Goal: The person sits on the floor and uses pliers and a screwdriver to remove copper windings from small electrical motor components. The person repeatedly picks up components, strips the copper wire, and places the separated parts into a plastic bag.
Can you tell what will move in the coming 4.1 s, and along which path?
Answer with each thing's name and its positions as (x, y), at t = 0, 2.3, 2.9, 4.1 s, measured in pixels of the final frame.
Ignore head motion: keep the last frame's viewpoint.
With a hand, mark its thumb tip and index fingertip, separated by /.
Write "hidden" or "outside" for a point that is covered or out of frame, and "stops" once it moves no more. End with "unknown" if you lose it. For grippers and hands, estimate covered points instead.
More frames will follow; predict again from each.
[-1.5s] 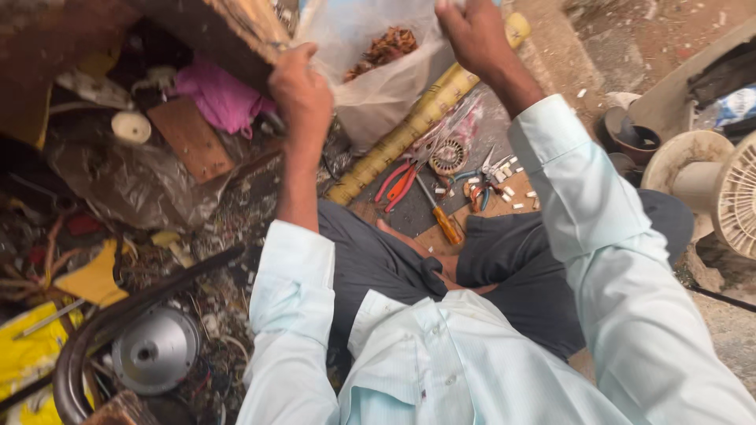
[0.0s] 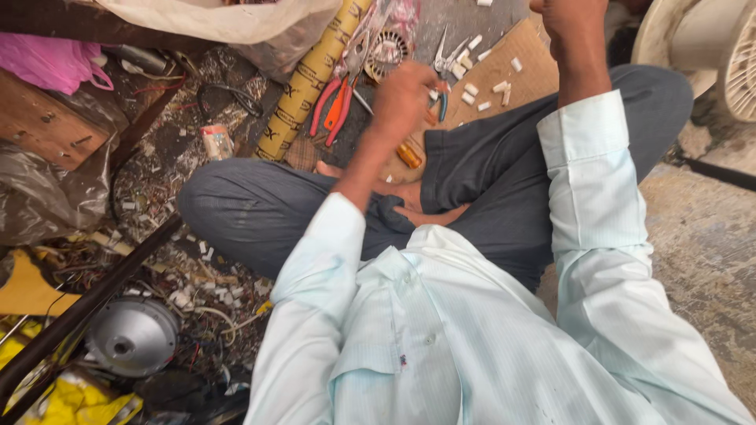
left hand: (424, 86)/(432, 79) (194, 61)/(192, 60) (400, 110)/(401, 108) (374, 86)/(370, 80)

